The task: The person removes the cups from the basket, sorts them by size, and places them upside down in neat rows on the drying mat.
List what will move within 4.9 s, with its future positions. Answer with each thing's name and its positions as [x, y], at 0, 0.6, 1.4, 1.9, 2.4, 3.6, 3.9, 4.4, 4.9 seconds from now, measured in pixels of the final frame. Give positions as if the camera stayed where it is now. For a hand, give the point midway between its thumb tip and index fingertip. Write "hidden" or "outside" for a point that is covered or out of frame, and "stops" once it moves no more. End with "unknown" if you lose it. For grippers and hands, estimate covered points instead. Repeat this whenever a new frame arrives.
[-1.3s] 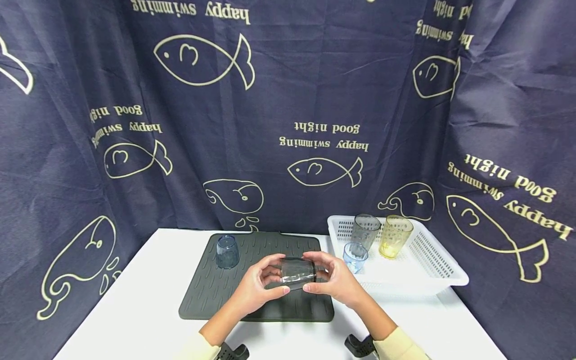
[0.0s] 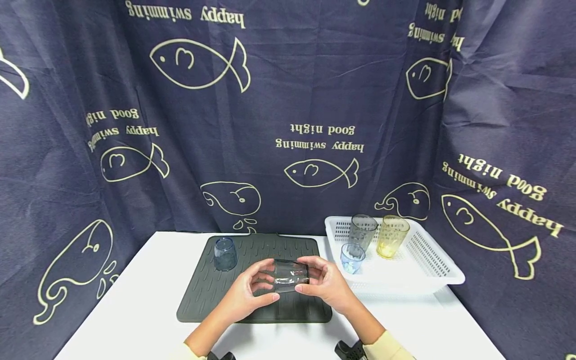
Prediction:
small dark gray transparent cup: [291, 275] [285, 268] [280, 260] [279, 255] [277, 252] [274, 247] [273, 248] [272, 248] [269, 250]
left hand: [276, 279] [254, 289] [213, 300] [198, 299] stops
right hand: [297, 276] [292, 269] [286, 259] [284, 255] [281, 250] [278, 242] [276, 244] [272, 243] [269, 245]

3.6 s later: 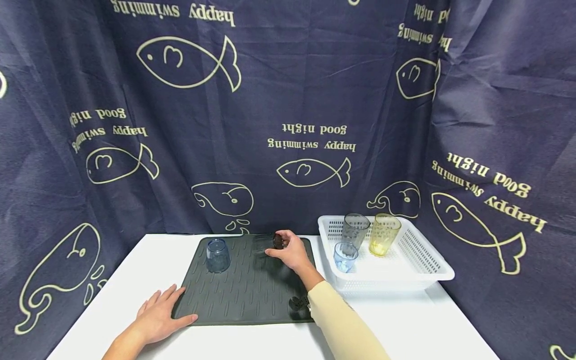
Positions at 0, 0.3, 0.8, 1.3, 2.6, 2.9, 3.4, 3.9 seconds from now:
small dark gray transparent cup: [267, 247] [266, 248] [265, 248] [262, 251] [257, 254] stops
right hand: [271, 243] [269, 244] [265, 243] [262, 245] [257, 251] stops

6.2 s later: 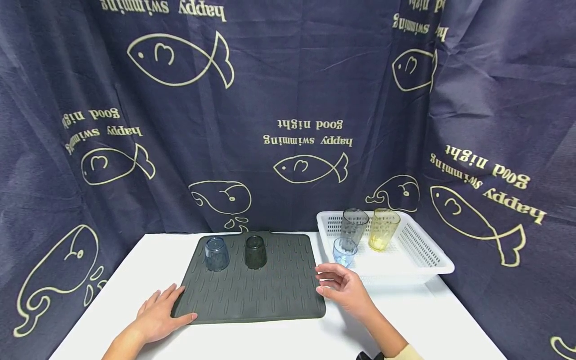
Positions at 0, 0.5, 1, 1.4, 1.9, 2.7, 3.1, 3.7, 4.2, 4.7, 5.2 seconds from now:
right hand: [320, 280] [333, 274] [347, 262] [352, 252] [353, 248] [354, 244] [352, 248] stops

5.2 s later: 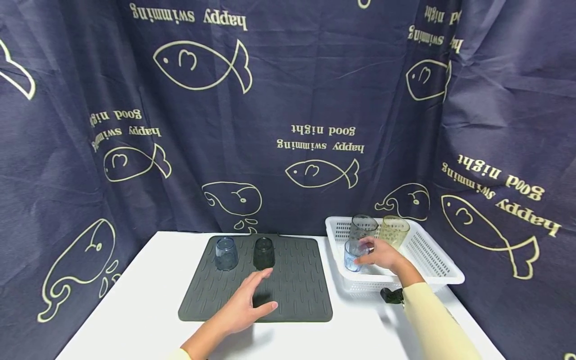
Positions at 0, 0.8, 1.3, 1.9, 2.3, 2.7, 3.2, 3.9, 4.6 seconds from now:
small blue transparent cup: [356, 254] [358, 247] [352, 253] [331, 274] [317, 286] [307, 292] [299, 296] stops
left hand: [275, 288] [277, 280] [277, 280] [279, 285] [282, 289] [284, 291] [288, 293] [292, 298] [285, 296]
right hand: [358, 255] [360, 245] [352, 251] [332, 275] [321, 289] [310, 296] [303, 299] [299, 302] [300, 295]

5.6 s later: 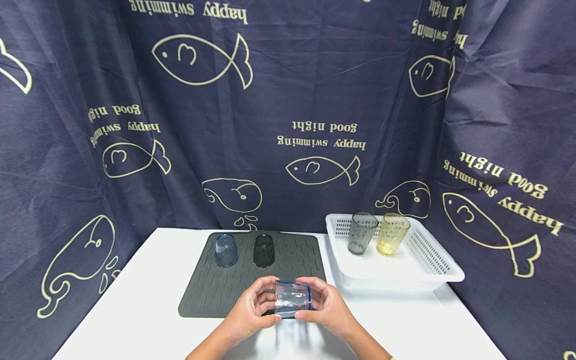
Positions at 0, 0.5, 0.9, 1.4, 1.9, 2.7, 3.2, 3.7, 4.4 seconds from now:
small blue transparent cup: [292, 299] [290, 288] [292, 264] [293, 252] [294, 247] [294, 246] [296, 247] stops
left hand: [280, 302] [267, 291] [231, 285] [201, 292] [196, 296] stops
right hand: [297, 298] [295, 288] [297, 266] [296, 253] [297, 248] stops

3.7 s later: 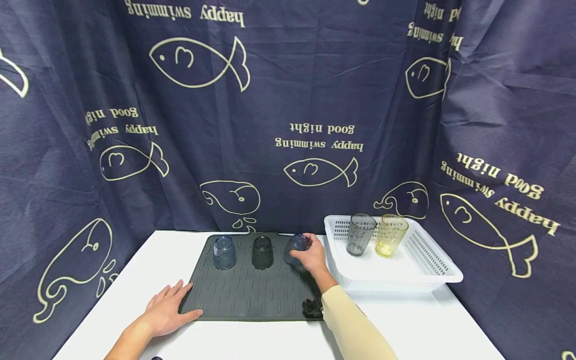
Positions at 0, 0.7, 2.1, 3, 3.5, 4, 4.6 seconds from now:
right hand: [297, 246] [295, 248] [300, 252] [299, 266] [303, 275] [321, 283] [350, 278]

